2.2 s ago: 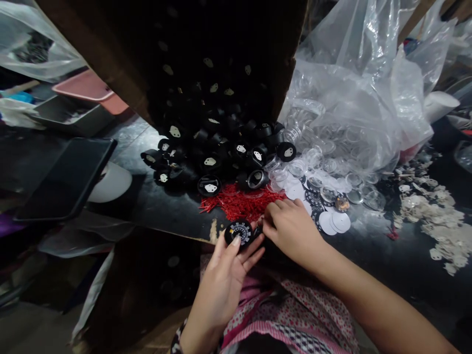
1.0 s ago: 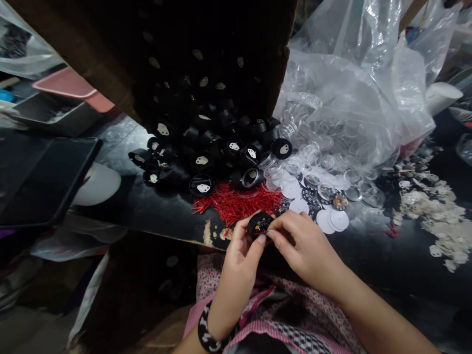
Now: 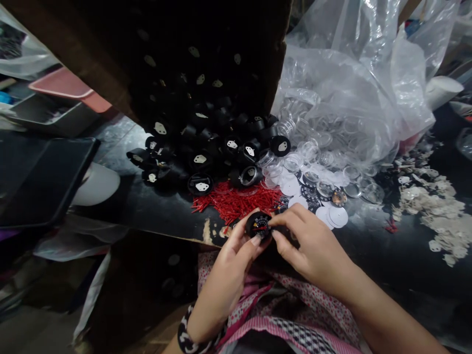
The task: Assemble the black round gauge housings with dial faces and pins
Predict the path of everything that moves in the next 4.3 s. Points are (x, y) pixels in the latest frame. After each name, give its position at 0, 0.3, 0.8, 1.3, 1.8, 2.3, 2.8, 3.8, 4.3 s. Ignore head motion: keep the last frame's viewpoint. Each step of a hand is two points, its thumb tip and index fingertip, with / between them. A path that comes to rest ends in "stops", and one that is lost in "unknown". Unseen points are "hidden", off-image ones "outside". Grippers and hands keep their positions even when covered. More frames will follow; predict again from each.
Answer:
black round gauge housing: (258, 226) (262, 228) (278, 228) (266, 219) (280, 236) (198, 272) hidden hidden hidden
black round gauge housing: (249, 175) (249, 175) (249, 175) (249, 175) (249, 175) (249, 175) (251, 175) (242, 184) (271, 243)
red pointer pin: (263, 229) (269, 229) (278, 228) hidden hidden hidden hidden hidden hidden
clear round plastic cover: hidden hidden (315, 173) (266, 218) (281, 235) (197, 270) hidden hidden hidden
left hand: (261, 231)/(259, 213) (258, 228)/(261, 217) (265, 225)/(268, 214) (258, 214)/(271, 212) (286, 240)/(286, 221) (203, 274)/(202, 252) (255, 178)/(253, 170) (253, 184)/(255, 186) (270, 236)/(268, 227)
right hand: (282, 230)/(271, 232) (269, 228)/(268, 230) (321, 179)/(316, 167) (274, 230)/(267, 211) (286, 205)/(290, 226) (267, 218)/(267, 230) (281, 213)/(278, 223) (309, 205)/(300, 199) (296, 226)/(296, 224)

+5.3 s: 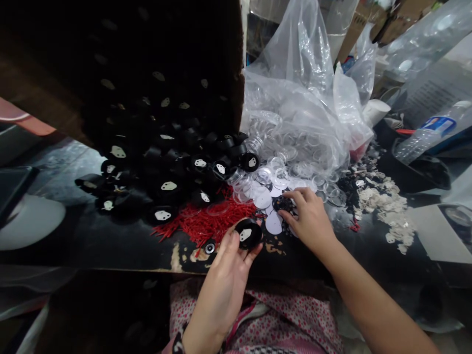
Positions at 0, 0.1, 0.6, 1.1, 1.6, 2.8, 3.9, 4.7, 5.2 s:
black round gauge housing: (248, 234) (243, 236) (252, 235) (243, 259) (189, 264) (219, 248) (232, 249) (245, 240) (240, 241)
black printed dial face: (284, 205) (281, 205) (258, 233) (249, 260) (197, 261) (226, 245) (235, 250) (248, 240) (244, 239)
red pointer pin: hidden hidden hidden hidden hidden (228, 252) hidden (247, 239) hidden
clear round plastic cover: hidden hidden hidden hidden hidden hidden hidden (288, 177) (243, 239)
left hand: (237, 228)/(247, 221) (234, 230)/(245, 224) (249, 238)/(252, 223) (249, 265)/(249, 241) (196, 265)/(194, 245) (229, 250)/(227, 233) (230, 250)/(236, 234) (235, 239)/(241, 229) (231, 236)/(245, 231)
right hand: (283, 208)/(284, 197) (282, 209)/(282, 206) (263, 227)/(265, 229) (260, 252)/(254, 246) (231, 239)/(233, 238) (238, 247)/(234, 257) (244, 248)/(241, 255) (284, 182)/(284, 171) (259, 228)/(244, 215)

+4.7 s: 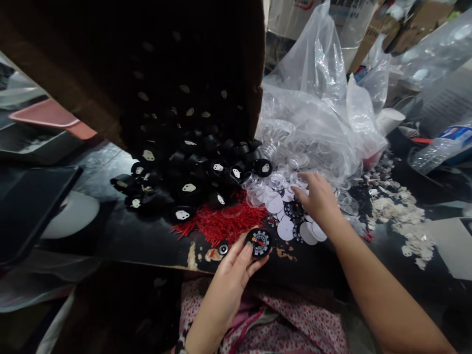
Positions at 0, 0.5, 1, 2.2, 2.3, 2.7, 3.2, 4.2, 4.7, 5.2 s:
black round gauge housing: (258, 243) (257, 242) (256, 258) hidden hidden hidden hidden hidden hidden hidden
black round gauge housing: (181, 214) (181, 214) (181, 214) (166, 235) (192, 246) (237, 246) (250, 242) (238, 269) (220, 254) hidden
black printed dial face: hidden hidden hidden hidden hidden (300, 208) (270, 241) (239, 270) (219, 253) hidden
clear round plastic cover: (299, 183) (256, 241) (257, 257) hidden hidden hidden hidden hidden hidden hidden
left hand: (248, 242)/(253, 232) (245, 238)/(258, 234) (265, 256)/(265, 237) (172, 227)/(171, 220) (194, 236)/(196, 233) (225, 239)/(242, 230) (241, 243)/(244, 228) (245, 272)/(241, 255) (220, 251)/(222, 238) unknown
right hand: (295, 188)/(295, 177) (273, 231)/(258, 218) (262, 229)/(265, 250) (292, 218)/(294, 204) (293, 214)/(293, 205) (305, 215)/(292, 209) (275, 237)/(266, 227) (260, 254)/(252, 251) (246, 237)/(248, 239) (251, 246)/(250, 252)

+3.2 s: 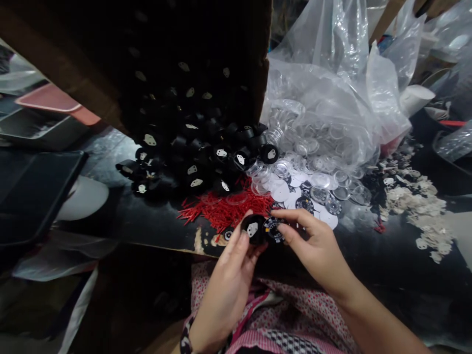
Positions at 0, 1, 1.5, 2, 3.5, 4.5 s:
black round gauge housing: (254, 229) (242, 254) (224, 239) hidden (247, 239) (264, 236)
black printed dial face: (274, 229) (243, 256) (223, 239) hidden (246, 239) (264, 236)
red pointer pin: hidden hidden hidden (246, 239) (246, 242) (264, 236)
left hand: (244, 230)/(248, 215) (249, 258)/(245, 241) (223, 237)/(225, 224) unknown
right hand: (279, 225)/(270, 214) (264, 241)/(256, 238) (250, 224)/(252, 226) (255, 233)/(254, 240) (259, 240)/(259, 248) (316, 184)/(315, 174)

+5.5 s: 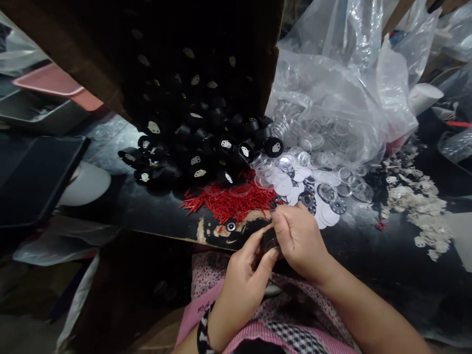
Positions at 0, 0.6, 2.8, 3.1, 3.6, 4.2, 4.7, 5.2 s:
black round gauge housing: hidden hidden (248, 235) (253, 228) (255, 229) (243, 226) (257, 223) (256, 246)
black printed dial face: hidden hidden hidden hidden (324, 188) (278, 215) (261, 222) (246, 227)
left hand: (274, 245)/(275, 225) (150, 251)/(142, 230) (234, 232)/(248, 220) (240, 222)/(251, 214) (243, 222)/(256, 214) (230, 220)/(244, 210) (253, 229)/(250, 211) (259, 254)/(262, 232)
right hand: (275, 212)/(280, 234) (241, 243)/(241, 256) (307, 206)/(305, 192) (318, 204)/(316, 193) (331, 191)/(320, 185) (277, 217)/(274, 200) (266, 217)/(273, 218) (267, 244)/(265, 236)

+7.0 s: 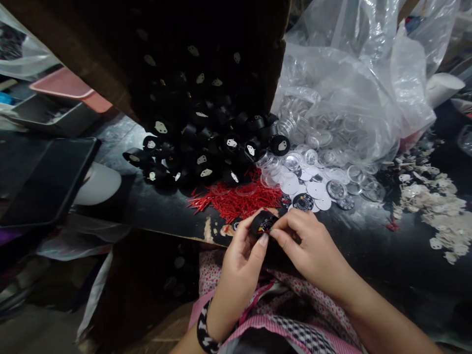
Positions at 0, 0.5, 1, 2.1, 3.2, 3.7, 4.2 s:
black round gauge housing: hidden hidden hidden hidden hidden (246, 247) (262, 234)
left hand: (266, 232)/(266, 216) (264, 238)/(265, 219) (258, 230)/(263, 218) (268, 224)/(276, 215) (148, 185)/(133, 174) (259, 271)/(252, 217) (258, 245)/(261, 222)
right hand: (276, 230)/(277, 239) (275, 238)/(286, 253) (271, 229)/(268, 233) (282, 229)/(273, 228) (259, 236)/(254, 249) (259, 231)/(257, 235) unknown

